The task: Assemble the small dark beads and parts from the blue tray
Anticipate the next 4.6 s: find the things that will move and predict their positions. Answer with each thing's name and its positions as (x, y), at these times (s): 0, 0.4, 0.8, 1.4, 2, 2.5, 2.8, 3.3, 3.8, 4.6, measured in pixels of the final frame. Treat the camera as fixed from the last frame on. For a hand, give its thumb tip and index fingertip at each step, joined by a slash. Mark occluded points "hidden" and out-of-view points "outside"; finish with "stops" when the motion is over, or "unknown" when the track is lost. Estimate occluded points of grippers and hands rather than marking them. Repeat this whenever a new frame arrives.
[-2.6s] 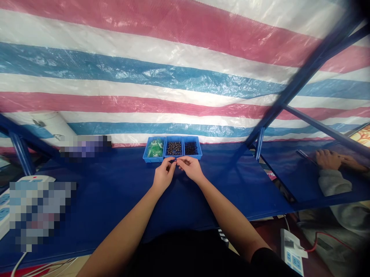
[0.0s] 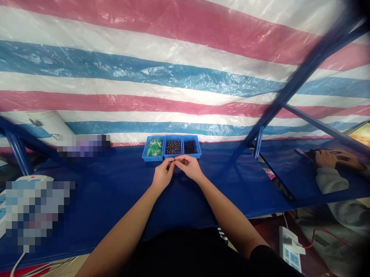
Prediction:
right hand: (176, 162)/(175, 159) (176, 163)/(174, 160) (176, 163)/(176, 160) (175, 168)/(172, 167) (175, 170)/(175, 169) (177, 168)/(178, 168) (177, 169)/(179, 169) (179, 168)/(180, 168) (179, 161)/(178, 156) (177, 160)/(177, 158)

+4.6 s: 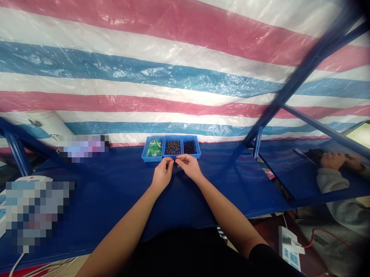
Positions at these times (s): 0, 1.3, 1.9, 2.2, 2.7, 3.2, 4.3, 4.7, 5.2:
right hand: (177, 160)/(176, 158) (177, 161)/(176, 159) (176, 162)/(176, 160) (176, 162)/(175, 160) (176, 162)/(175, 161) (176, 163)/(175, 161) (177, 162)/(176, 159) (177, 161)/(176, 159) (189, 152)/(191, 146)

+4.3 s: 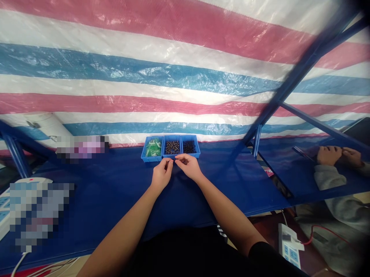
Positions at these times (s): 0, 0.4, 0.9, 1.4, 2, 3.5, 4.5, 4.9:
left hand: (172, 163)/(173, 163) (173, 163)/(173, 160) (172, 162)/(173, 162) (153, 159)/(153, 158) (167, 162)/(163, 160) (175, 164)/(175, 161) stops
right hand: (177, 161)/(175, 158) (177, 161)/(176, 158) (188, 152)/(190, 146) (173, 170)/(170, 163) (180, 167)/(176, 164) (176, 163)/(175, 161) stops

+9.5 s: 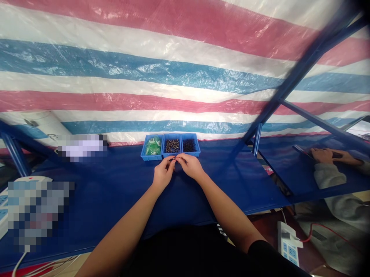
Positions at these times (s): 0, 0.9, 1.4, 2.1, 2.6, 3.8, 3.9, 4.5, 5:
left hand: (174, 162)/(174, 158) (174, 162)/(174, 157) (173, 162)/(174, 158) (173, 162)/(174, 159) (174, 162)/(174, 158) (173, 162)/(175, 162) (173, 161)/(174, 161) (169, 160)/(172, 162) (165, 159)/(168, 161)
right hand: (178, 159)/(175, 160) (179, 159)/(175, 158) (178, 160)/(174, 157) (178, 160)/(174, 159) (178, 160)/(174, 158) (177, 162)/(173, 160) (177, 161)/(173, 159) (182, 155)/(182, 148) (173, 173)/(174, 169)

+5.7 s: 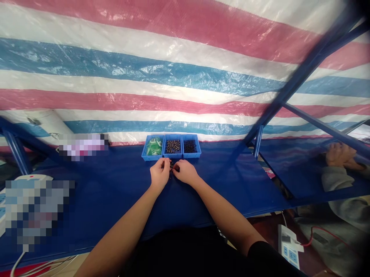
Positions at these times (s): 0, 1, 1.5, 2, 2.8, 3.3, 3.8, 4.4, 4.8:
left hand: (168, 161)/(171, 162) (176, 164)/(176, 161) stops
right hand: (174, 170)/(175, 171) (176, 161)/(178, 159) (176, 162)/(174, 159) stops

